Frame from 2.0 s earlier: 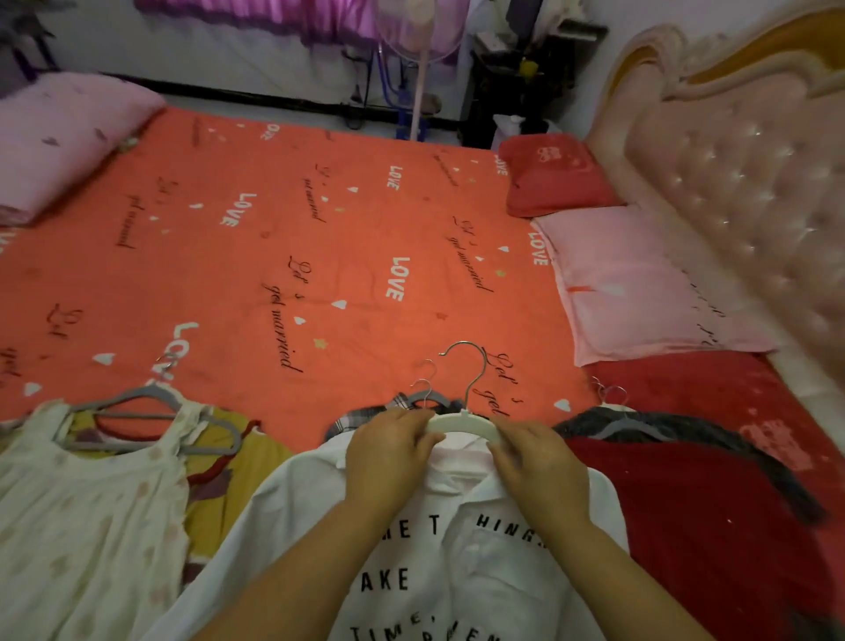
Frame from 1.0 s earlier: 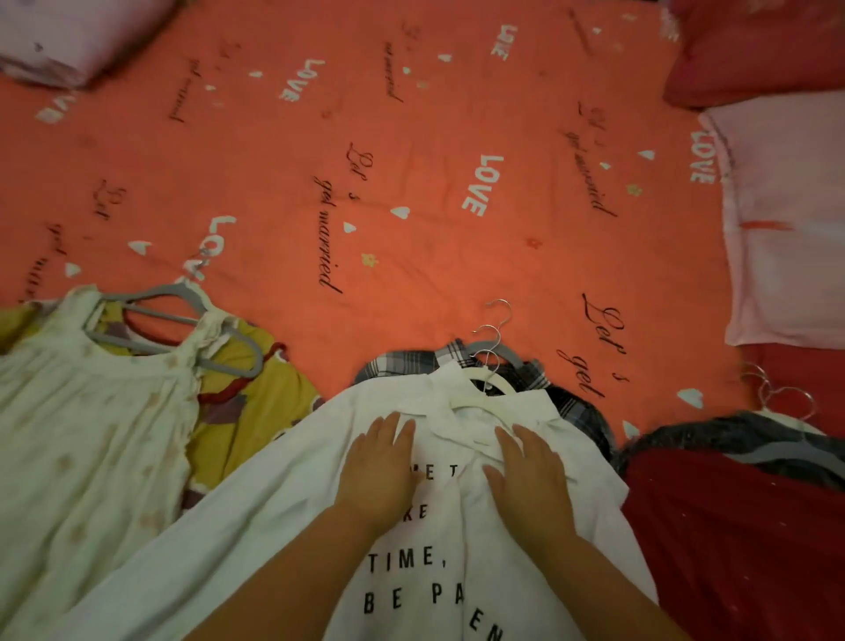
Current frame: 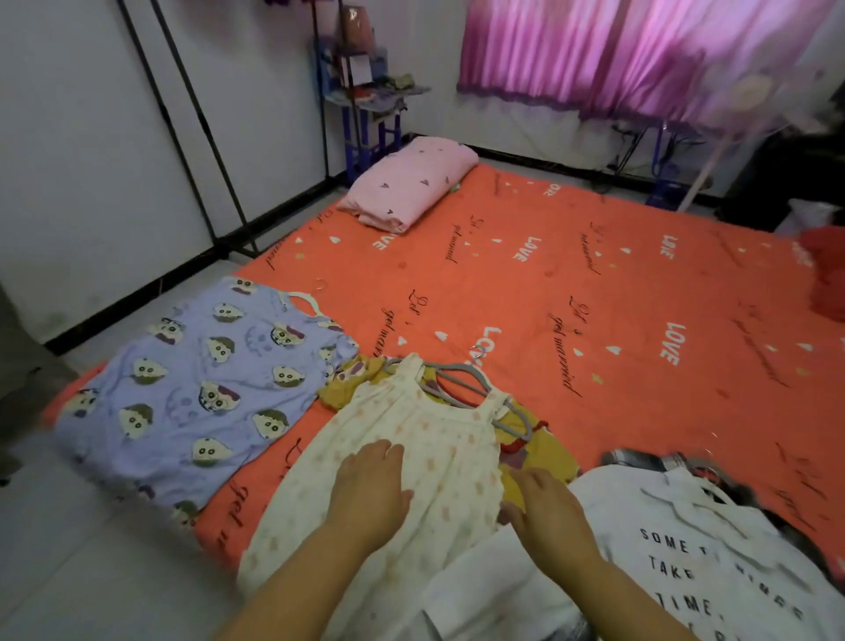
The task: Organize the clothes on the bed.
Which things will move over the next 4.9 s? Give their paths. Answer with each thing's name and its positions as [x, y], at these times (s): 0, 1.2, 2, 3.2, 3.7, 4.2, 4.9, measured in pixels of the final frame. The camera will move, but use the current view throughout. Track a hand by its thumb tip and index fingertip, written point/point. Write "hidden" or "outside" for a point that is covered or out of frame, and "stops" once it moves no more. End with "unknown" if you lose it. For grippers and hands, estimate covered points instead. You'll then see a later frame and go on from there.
cream sleeveless dress on grey hanger: [389, 509] [389, 509] [431, 486] [297, 411] outside outside outside
yellow cartoon-print dress on hanger: [535, 463] [535, 463] [514, 472] [396, 405] outside outside [110, 295]
left hand: [417, 477]/[403, 437] [421, 376]/[423, 358] [432, 377]/[437, 359] [287, 268]/[300, 250] outside outside [65, 148]/[82, 137]
right hand: [498, 494]/[504, 461] [469, 389]/[480, 384] [473, 379]/[486, 376] [350, 289]/[357, 269] outside outside [125, 190]/[138, 180]

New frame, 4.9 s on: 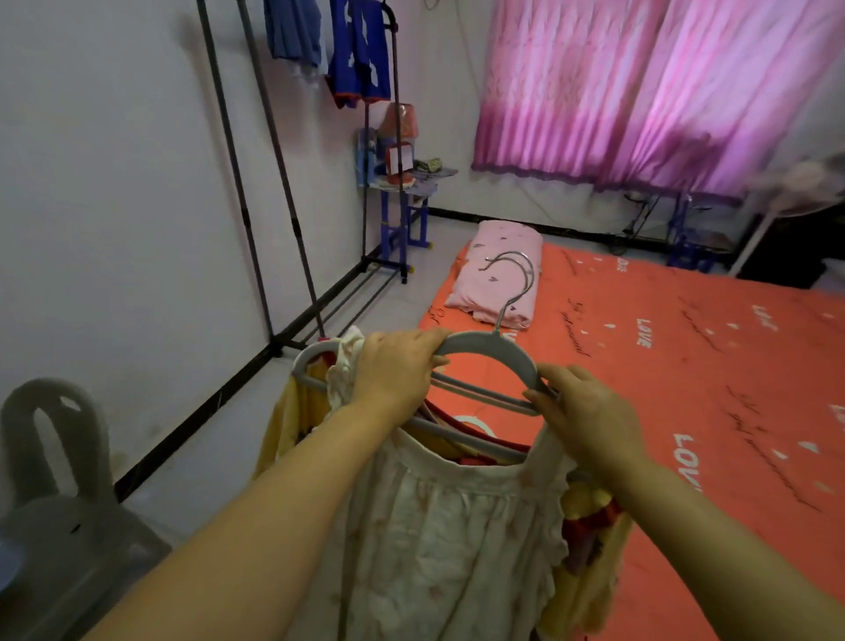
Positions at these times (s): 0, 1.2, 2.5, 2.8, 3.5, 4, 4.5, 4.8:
cream sleeveless dress on grey hanger: [442, 562] [457, 476] [441, 506] stops
yellow cartoon-print dress on hanger: [581, 562] [530, 506] [546, 557] stops
left hand: [443, 345]/[449, 324] [459, 393]/[460, 387] [488, 422]/[494, 402] [556, 474]/[574, 450] outside unknown
right hand: [528, 394]/[529, 374] [495, 409]/[495, 405] [552, 481]/[570, 457] [641, 561]/[672, 533] unknown

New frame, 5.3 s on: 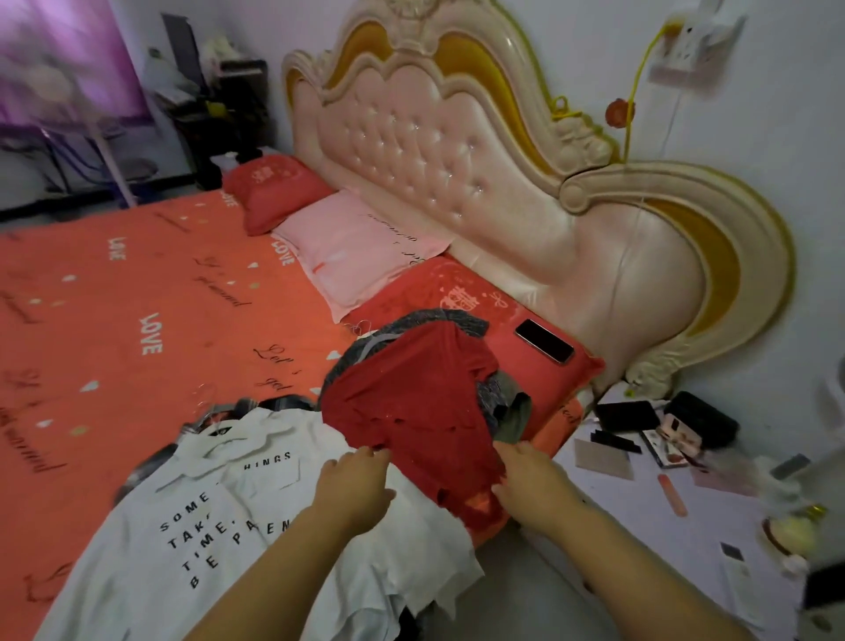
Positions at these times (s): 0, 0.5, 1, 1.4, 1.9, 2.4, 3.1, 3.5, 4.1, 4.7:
bunch of red and grey sweaters on hangers: [422, 410] [422, 410] [422, 410] [422, 410] [402, 376] [403, 339] [368, 285] [194, 530] hidden hidden
left hand: [396, 483]/[390, 447] [383, 369]/[373, 347] [370, 338]/[355, 328] [364, 346]/[352, 338] [361, 351]/[344, 340] [377, 320]/[338, 291] [314, 285]/[266, 251] [24, 496]/outside unknown
right hand: [491, 479]/[490, 444] [450, 359]/[448, 335] [393, 326]/[388, 318] [377, 346]/[373, 322] [371, 346]/[372, 327] [392, 319]/[380, 291] [339, 270]/[319, 234] [126, 401]/[84, 345] unknown

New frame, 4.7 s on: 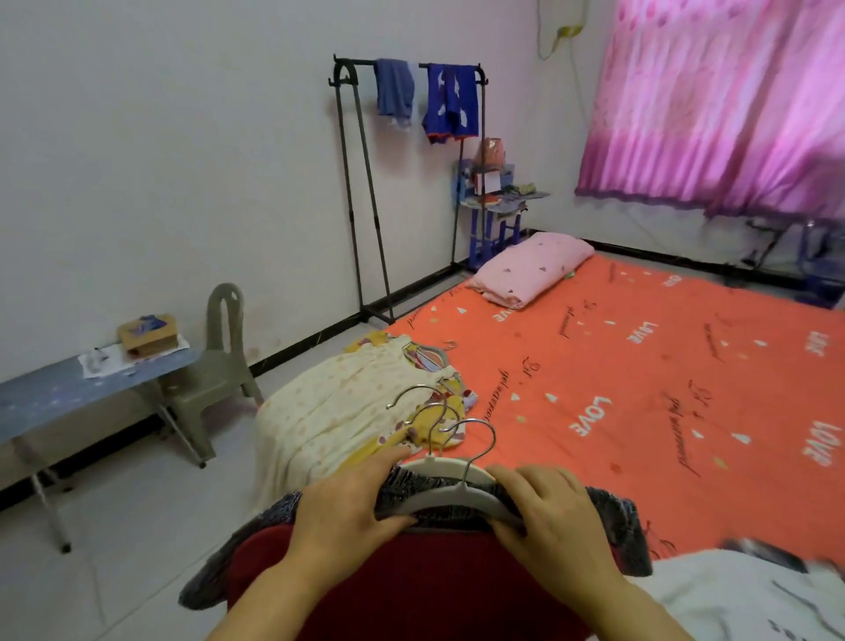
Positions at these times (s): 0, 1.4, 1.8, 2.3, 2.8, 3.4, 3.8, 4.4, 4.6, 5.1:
cream sleeveless dress on grey hanger: [330, 416] [330, 416] [330, 416] [330, 416] [330, 416] [330, 416] [330, 416] [330, 416] [330, 416] [396, 422]
bunch of red and grey sweaters on hangers: [429, 588] [515, 430] [528, 439] [513, 447] stops
left hand: [415, 550]/[415, 456] [525, 399]/[538, 374] [535, 413]/[537, 383] [525, 445]/[521, 431] [484, 430]/[491, 413] [389, 361]/[393, 355] [365, 342]/[372, 335] [399, 347]/[404, 335] [411, 358]/[413, 343] [409, 351]/[411, 331]
right hand: [492, 523]/[491, 473] [557, 431]/[568, 406] [555, 433]/[576, 420] [549, 451]/[561, 462] [533, 445]/[550, 434] [444, 376]/[455, 367] [402, 370]/[414, 366] [428, 363]/[436, 359] [436, 363]/[448, 355] [437, 355]/[446, 350]

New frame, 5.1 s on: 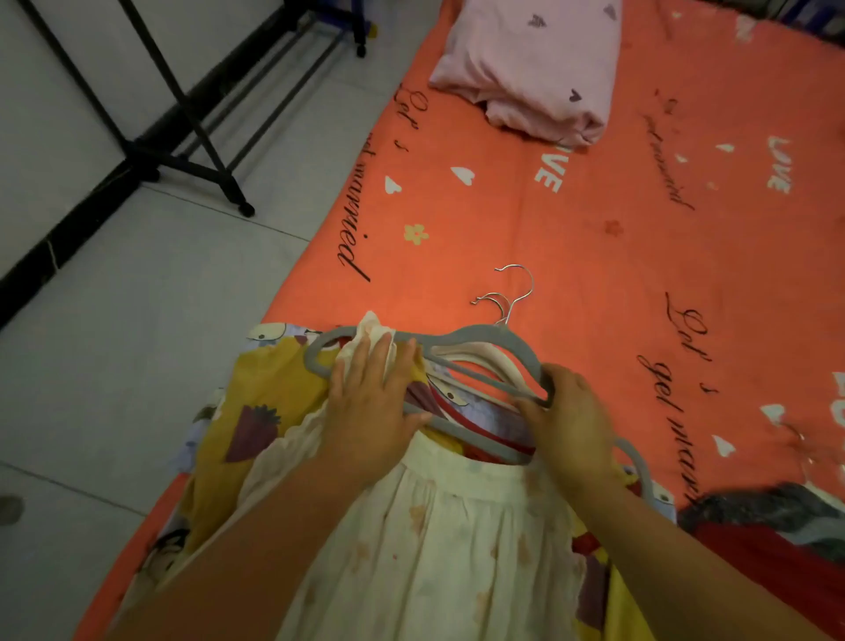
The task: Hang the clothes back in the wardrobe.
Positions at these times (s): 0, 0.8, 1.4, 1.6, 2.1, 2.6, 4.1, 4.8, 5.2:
cream sleeveless dress on grey hanger: [429, 562] outside hidden hidden hidden hidden hidden hidden hidden

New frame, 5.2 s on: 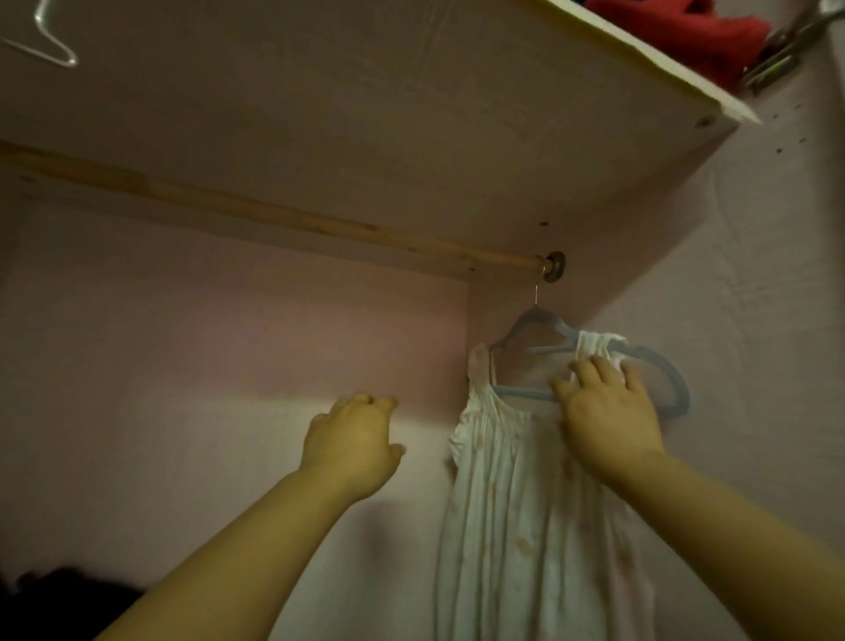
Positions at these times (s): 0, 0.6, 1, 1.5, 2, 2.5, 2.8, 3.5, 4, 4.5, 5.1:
cream sleeveless dress on grey hanger: [541, 549] outside outside outside hidden hidden hidden hidden hidden hidden hidden
left hand: [408, 431]/[396, 382] outside unknown
right hand: [565, 404]/[548, 371] outside unknown

